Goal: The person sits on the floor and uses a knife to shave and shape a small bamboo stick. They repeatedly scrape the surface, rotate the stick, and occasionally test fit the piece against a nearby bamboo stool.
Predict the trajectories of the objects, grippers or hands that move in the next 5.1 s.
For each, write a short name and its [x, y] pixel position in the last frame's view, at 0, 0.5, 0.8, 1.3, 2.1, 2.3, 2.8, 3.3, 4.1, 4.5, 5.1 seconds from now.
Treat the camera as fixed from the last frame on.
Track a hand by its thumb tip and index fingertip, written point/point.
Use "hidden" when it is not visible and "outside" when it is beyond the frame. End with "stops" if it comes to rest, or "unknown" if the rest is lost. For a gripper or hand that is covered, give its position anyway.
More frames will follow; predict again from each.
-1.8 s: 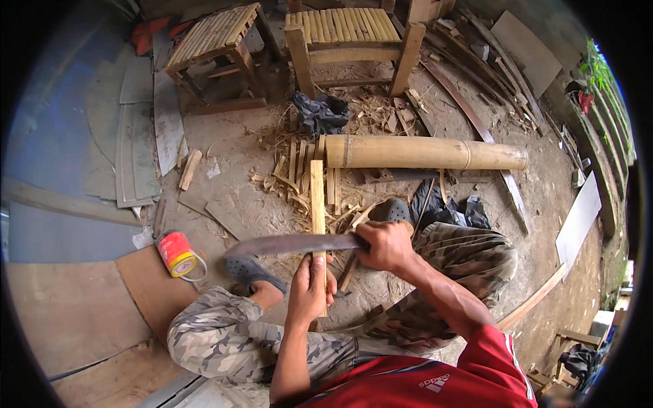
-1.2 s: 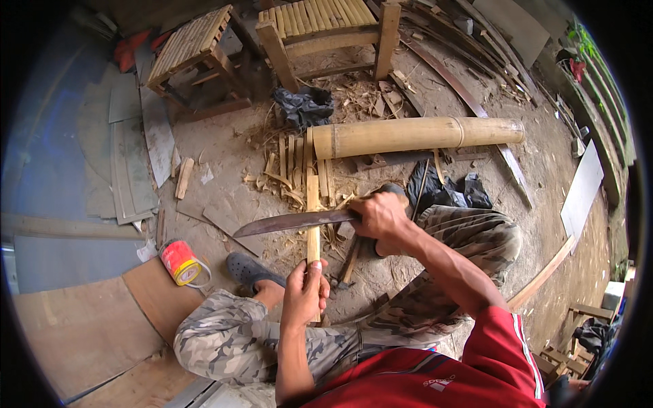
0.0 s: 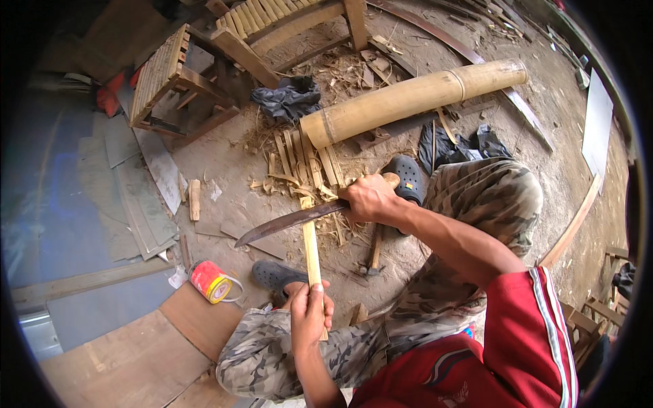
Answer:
machete with wooden handle: [318, 211] [319, 211] [325, 202] [322, 150] [336, 147] [338, 154] [352, 140] [391, 103] [328, 232] [327, 197] [331, 226]
flat bamboo strip: [313, 265] [315, 270] [311, 266] [318, 256] [337, 256] [337, 254] [339, 252] [306, 255] [319, 257] stops
left hand: [316, 284]/[328, 286] [319, 290]/[328, 291] [316, 289]/[324, 287] [324, 281]/[330, 278] [337, 286]/[342, 281] [336, 285]/[341, 282] [337, 280]/[345, 279] [308, 283]/[321, 280] [334, 280]/[324, 274] [337, 277]/[329, 272] [333, 282]/[330, 272]
right hand: [342, 205]/[347, 204] [350, 208]/[360, 210] [356, 201]/[363, 203] [329, 189]/[336, 185] [337, 187]/[337, 187] [341, 186]/[339, 187] [343, 176]/[351, 176] [372, 124]/[374, 134] [349, 219]/[358, 218] [354, 195]/[355, 188] [347, 210]/[351, 207]

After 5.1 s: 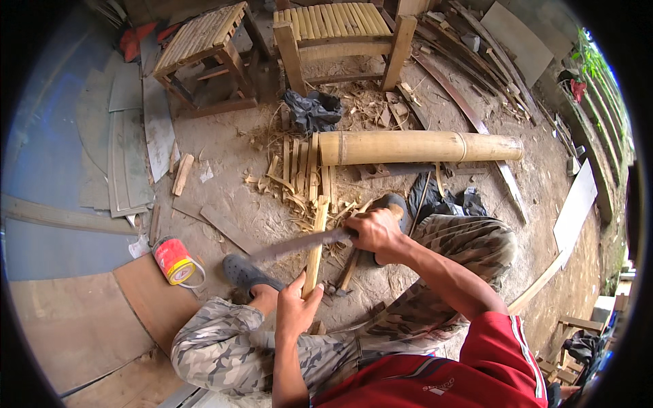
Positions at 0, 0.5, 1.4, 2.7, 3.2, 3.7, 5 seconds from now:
machete with wooden handle: [326, 237] [336, 187] [340, 213] [384, 174] [419, 165] [332, 204] [328, 188]
flat bamboo strip: [314, 261] [311, 249] [302, 223] [326, 225] [253, 231] [258, 233] [316, 227]
left hand: [320, 288]/[317, 278] [319, 274]/[314, 277] [320, 239]/[318, 235] [320, 254]/[312, 248] [267, 244]/[266, 238] [284, 241]/[276, 232] [322, 264]/[327, 252]
right hand: [347, 226]/[349, 225] [345, 212]/[361, 218] [341, 253]/[344, 253] [370, 193]/[370, 196] [404, 172]/[405, 181] [329, 245]/[333, 252] [356, 217]/[358, 219]

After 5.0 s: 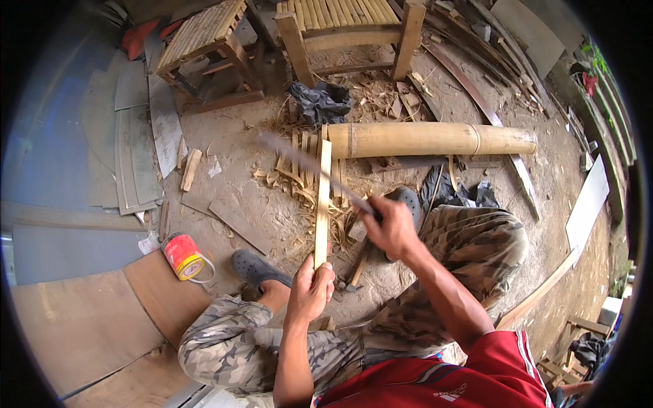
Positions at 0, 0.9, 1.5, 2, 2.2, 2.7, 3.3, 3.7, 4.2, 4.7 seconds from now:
machete with wooden handle: [335, 184] [329, 249] [343, 220] [349, 214] [341, 225] [333, 224] [380, 186] [390, 177] [435, 159] [321, 265]
flat bamboo strip: [322, 224] [335, 241] [343, 238] [340, 242] [336, 250] [335, 240] [351, 240] [356, 240] [330, 246] [330, 248]
left hand: [328, 263]/[334, 250] [340, 270]/[339, 265] [344, 272]/[347, 258] [343, 281]/[346, 265] [342, 283]/[345, 265] [337, 273]/[344, 266] [348, 279]/[341, 262] [358, 261]/[362, 260] [332, 267]/[349, 262] [343, 273]/[337, 250]
right hand: [364, 213]/[366, 215] [358, 251]/[357, 243] [369, 230]/[373, 223] [376, 220]/[378, 219] [370, 228]/[373, 225] [354, 246]/[360, 230] [365, 222]/[364, 220] [368, 220]/[368, 223] [420, 169]/[419, 190] [352, 259]/[357, 254]

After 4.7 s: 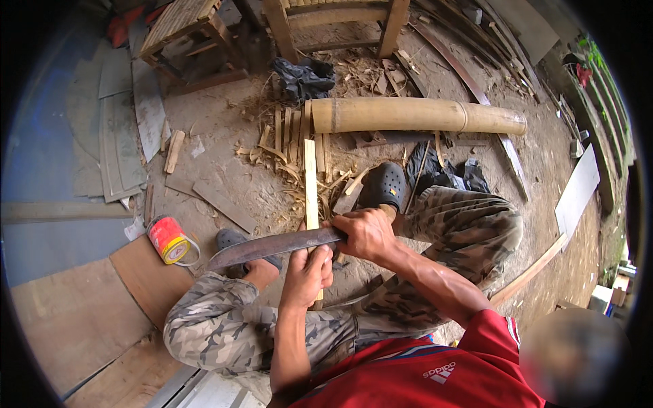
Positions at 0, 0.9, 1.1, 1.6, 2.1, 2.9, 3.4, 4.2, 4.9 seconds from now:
machete with wooden handle: [304, 239] [319, 187] [312, 218] [321, 200] [333, 175] [304, 234] [309, 252] [315, 213] [320, 202]
flat bamboo strip: [312, 220] [322, 229] [319, 230] [326, 232] [325, 235] [303, 217] [310, 234] [320, 235] [324, 242]
left hand: [326, 247]/[320, 223] [335, 253]/[328, 231] [331, 252]/[319, 226] [338, 257]/[323, 228] [338, 260]/[325, 233] [321, 255]/[317, 230] [339, 276]/[318, 236] [345, 268]/[316, 230] [348, 281]/[318, 238]
right hand: [336, 232]/[341, 227] [352, 198]/[351, 195] [345, 216]/[345, 214] [354, 200]/[352, 195] [360, 190]/[359, 187] [344, 236]/[345, 229] [342, 240]/[332, 233] [346, 214]/[343, 208] [348, 202]/[348, 200]

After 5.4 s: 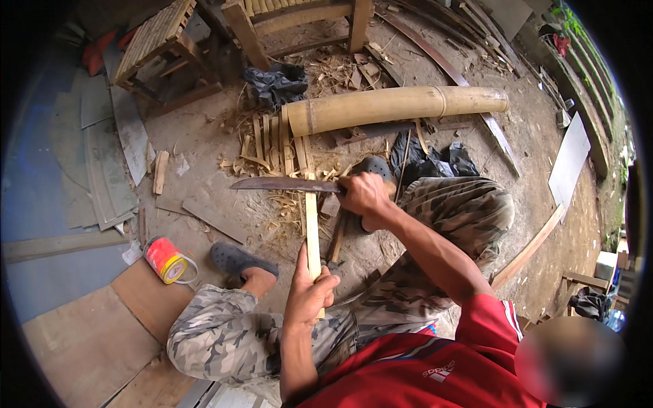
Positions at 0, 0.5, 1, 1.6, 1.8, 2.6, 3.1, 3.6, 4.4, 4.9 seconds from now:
machete with wooden handle: [312, 186] [307, 166] [356, 134] [359, 132] [412, 114] [301, 194] [339, 170] [336, 186] [360, 158] [362, 155]
flat bamboo strip: [313, 244] [298, 236] [316, 231] [320, 236] [261, 258] [224, 239] [243, 236] [250, 233] [293, 241] [306, 239]
left hand: [338, 280]/[311, 240] [322, 262]/[299, 233] [325, 255]/[307, 229] [322, 254]/[315, 234] [271, 278]/[276, 259] [233, 251]/[234, 226] [235, 243]/[231, 222] [241, 237]/[234, 231] [225, 286]/[256, 266] [290, 282]/[295, 280]
right hand: [338, 197]/[338, 193] [333, 186]/[340, 184] [332, 168]/[333, 165] [344, 158]/[347, 162] [388, 119]/[383, 129] [299, 254]/[298, 245] [320, 202]/[321, 205] [327, 190]/[338, 209] [342, 174]/[333, 169] [342, 171]/[341, 175]

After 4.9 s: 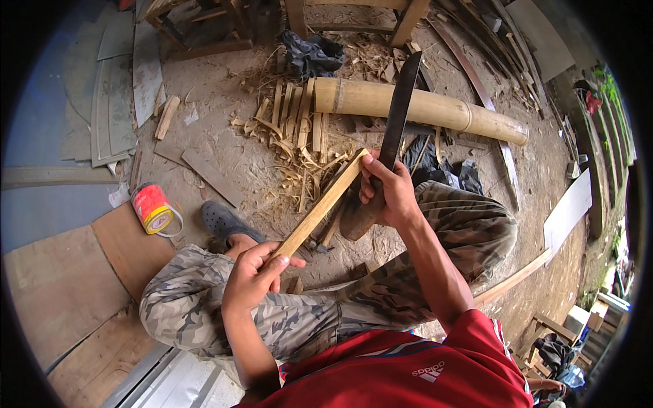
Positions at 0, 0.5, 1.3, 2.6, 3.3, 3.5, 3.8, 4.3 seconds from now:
machete with wooden handle: [391, 146] [356, 171] [290, 210] [267, 192] [255, 211] [267, 206] [268, 207] [275, 205]
flat bamboo strip: [314, 216] [246, 213] [245, 202] stops
left hand: [287, 257]/[291, 256] [232, 218]/[235, 228] [239, 198]/[244, 204] [234, 199]/[246, 204] [233, 203]/[246, 207] stops
right hand: [368, 156]/[364, 160] [345, 180]/[348, 182] [290, 220]/[296, 211] [276, 208]/[278, 205] [273, 220]/[276, 216] [276, 218]/[279, 213] [278, 219]/[281, 215] [283, 218]/[285, 215]

